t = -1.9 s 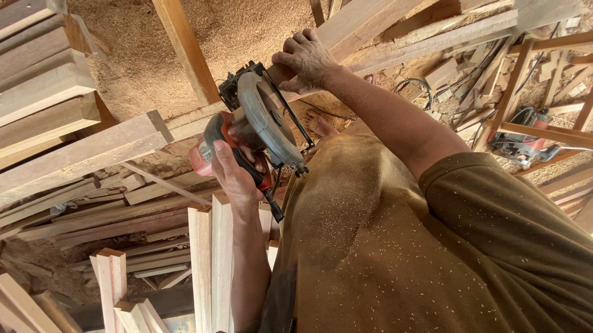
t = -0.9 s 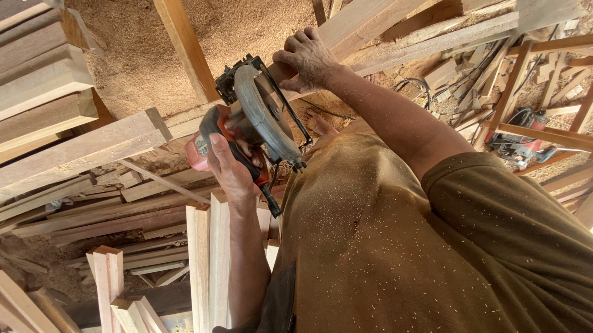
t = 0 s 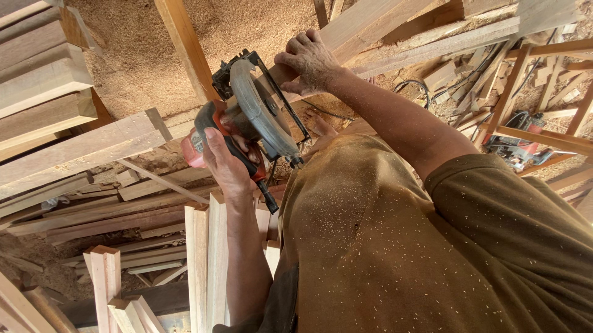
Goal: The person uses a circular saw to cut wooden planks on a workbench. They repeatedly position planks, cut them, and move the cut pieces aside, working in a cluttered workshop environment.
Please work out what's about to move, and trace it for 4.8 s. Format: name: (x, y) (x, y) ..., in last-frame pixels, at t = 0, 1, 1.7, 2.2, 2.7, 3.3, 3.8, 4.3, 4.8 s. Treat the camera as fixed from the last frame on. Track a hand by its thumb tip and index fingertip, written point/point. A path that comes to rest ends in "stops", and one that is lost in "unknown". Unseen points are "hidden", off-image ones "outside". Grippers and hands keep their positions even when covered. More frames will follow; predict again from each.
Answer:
red and grey circular saw: (241, 124) (232, 113) (218, 95) (235, 127) (227, 124) (187, 82) (139, 158) (163, 153) (234, 106)
pinkish wooden plank with saw cuts: (359, 26) (358, 27) (369, 19) (382, 4) outside outside outside (296, 7) (304, 45)
left hand: (208, 131)/(220, 110) (193, 120)/(207, 99) (171, 91)/(194, 75) (198, 130)/(211, 108) (188, 130)/(195, 105) (134, 79)/(158, 64) (83, 187)/(111, 145) (126, 176)/(143, 141) (195, 102)/(222, 101)
right hand: (284, 90)/(277, 59) (282, 90)/(276, 61) (282, 89)/(275, 62) (285, 87)/(273, 57) (281, 88)/(270, 58) (279, 87)/(265, 56) (321, 46)/(299, 9) (298, 27)/outside (305, 54)/(310, 18)

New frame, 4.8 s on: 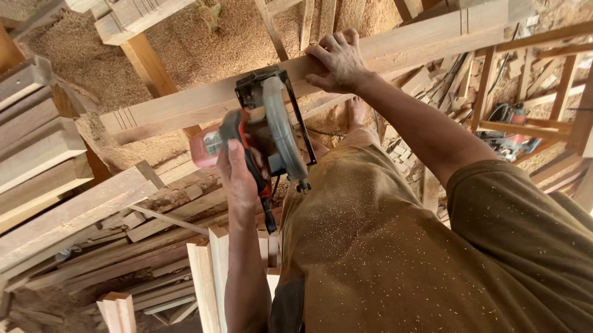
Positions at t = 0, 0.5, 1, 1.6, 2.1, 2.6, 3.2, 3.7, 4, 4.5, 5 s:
red and grey circular saw: (259, 139) (267, 111) (271, 100) (271, 93) (271, 87) (271, 82) (268, 75) (268, 64) (266, 43) (279, 111) (271, 84)
pinkish wooden plank with saw cuts: (306, 76) (305, 73) (305, 70) (307, 69) (307, 67) (308, 67) (307, 68) (311, 63) (315, 62) (316, 66) (315, 68)
left hand: (230, 141)/(249, 137) (236, 111)/(257, 110) (241, 101)/(258, 98) (240, 93)/(260, 101) (240, 88)/(258, 95) (239, 82)/(258, 91) (234, 74)/(253, 84) (232, 57)/(251, 70) (226, 23)/(246, 43) (247, 107)/(259, 96) (235, 79)/(255, 84)
right hand: (308, 83)/(308, 53) (306, 76)/(306, 46) (308, 74)/(307, 44) (310, 73)/(310, 44) (312, 74)/(311, 45) (312, 76)/(312, 45) (311, 77)/(311, 48) (315, 76)/(313, 48) (315, 73)/(313, 43) (310, 66)/(319, 42) (313, 74)/(326, 50)

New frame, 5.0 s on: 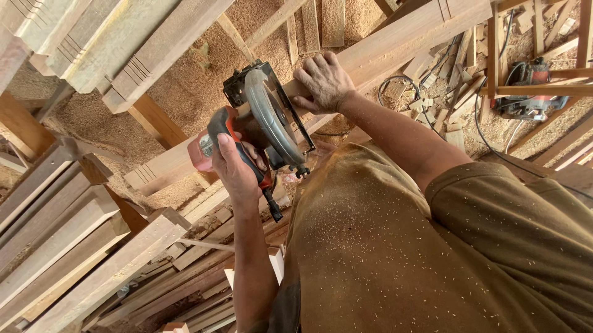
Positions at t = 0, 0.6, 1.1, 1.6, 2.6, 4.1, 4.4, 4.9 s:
red and grey circular saw: (250, 130) (242, 107) (249, 159) (323, 146) (382, 82) (381, 61) (381, 55) (382, 45)
pinkish wooden plank with saw cuts: (296, 93) (307, 92) (310, 85) (262, 113) (278, 107) (270, 111) stops
left hand: (216, 137)/(238, 132) (207, 111)/(230, 111) (214, 177)/(235, 158) (293, 167)/(296, 140) (360, 87)/(368, 90) (358, 64)/(365, 72) (356, 58)/(364, 68) (357, 45)/(365, 57)
right hand: (296, 99)/(303, 73) (305, 91)/(308, 76) (350, 40)/(353, 22) (425, 18)/(424, 18) (385, 46)/(384, 13) (388, 48)/(386, 18) (389, 47)/(389, 16) (392, 48)/(390, 17)

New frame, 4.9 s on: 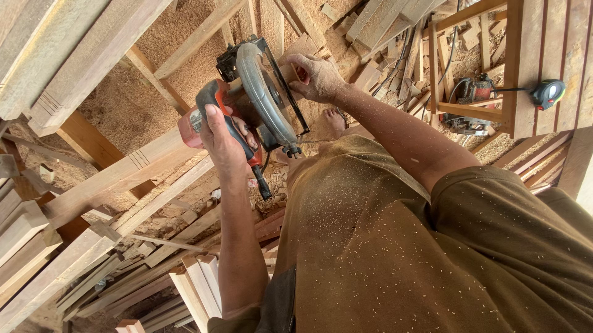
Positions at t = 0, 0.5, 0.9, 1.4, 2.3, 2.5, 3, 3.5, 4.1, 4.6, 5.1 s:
red and grey circular saw: (238, 105) (233, 85) (236, 102) (241, 124) (219, 84) (212, 129) (154, 234) (146, 243) (137, 191) stops
pinkish wooden plank with saw cuts: (174, 145) (175, 145) (173, 148) (177, 141) (171, 145) (164, 150) (170, 137) (183, 118) (253, 39) (245, 52) (247, 19)
left hand: (205, 110)/(229, 112) (195, 84)/(220, 91) (201, 106)/(224, 108) (212, 129)/(233, 124) (176, 80)/(203, 86) (170, 135)/(195, 125) (122, 256)/(129, 233) (122, 256)/(139, 241) (108, 215)/(123, 198) (101, 218)/(120, 201) (103, 221)/(122, 202)
right hand: (293, 87)/(288, 60) (296, 84)/(289, 59) (294, 84)/(285, 58) (288, 88)/(282, 63) (288, 83)/(285, 54) (289, 80)/(281, 56) (224, 126)/(191, 89) (221, 127)/(184, 97) (302, 59)/(267, 6) (248, 70)/(250, 46) (254, 41)/(255, 9)

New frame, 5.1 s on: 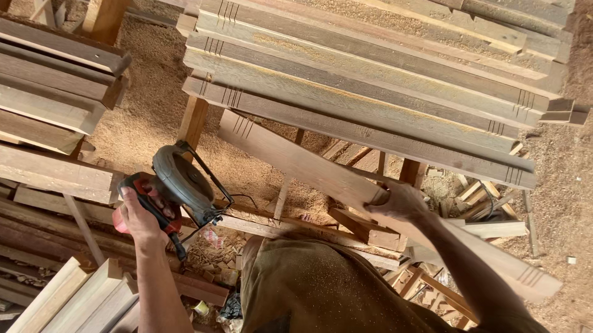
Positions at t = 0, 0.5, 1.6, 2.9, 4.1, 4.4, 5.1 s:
red and grey circular saw: (171, 192) (171, 195) (173, 194) hidden hidden (188, 190) (178, 190)
pinkish wooden plank with saw cuts: (380, 201) (395, 121) (378, 115) (370, 105) stops
greyish wooden plank with saw cuts: (366, 134) (366, 134) (366, 134) (366, 134) (335, 146) (330, 146) (358, 132)
right hand: (367, 210)/(379, 192) (384, 140)/(402, 113) (354, 133)/(369, 94) (498, 181)/(519, 179) (523, 189)/(533, 202) (517, 181)/(519, 187) (294, 143)/(306, 108)

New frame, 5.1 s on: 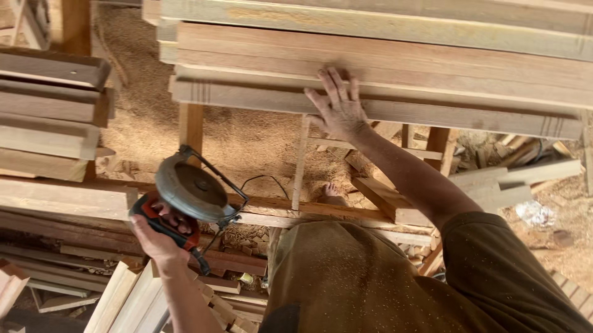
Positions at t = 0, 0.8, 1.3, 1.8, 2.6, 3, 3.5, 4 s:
red and grey circular saw: (185, 199) (180, 202) (176, 203) (183, 194) (158, 203) (162, 200) (168, 200) (168, 200)
long pale wooden plank: (63, 199) (63, 199) (63, 199) (63, 199) outside outside outside outside
left hand: (133, 216)/(156, 202) (136, 204)/(155, 190) (137, 199)/(164, 197) (153, 188)/(176, 178) (133, 193)/(142, 177) (137, 191)/(162, 183) (147, 213)/(162, 210) (6, 208)/(45, 195)
right hand: (298, 122)/(304, 82) (314, 162)/(312, 140) (317, 187)/(314, 164) (260, 141)/(258, 122) (93, 206)/(74, 157) (97, 194)/(99, 163) (87, 199)/(116, 152) (88, 196)/(112, 177)

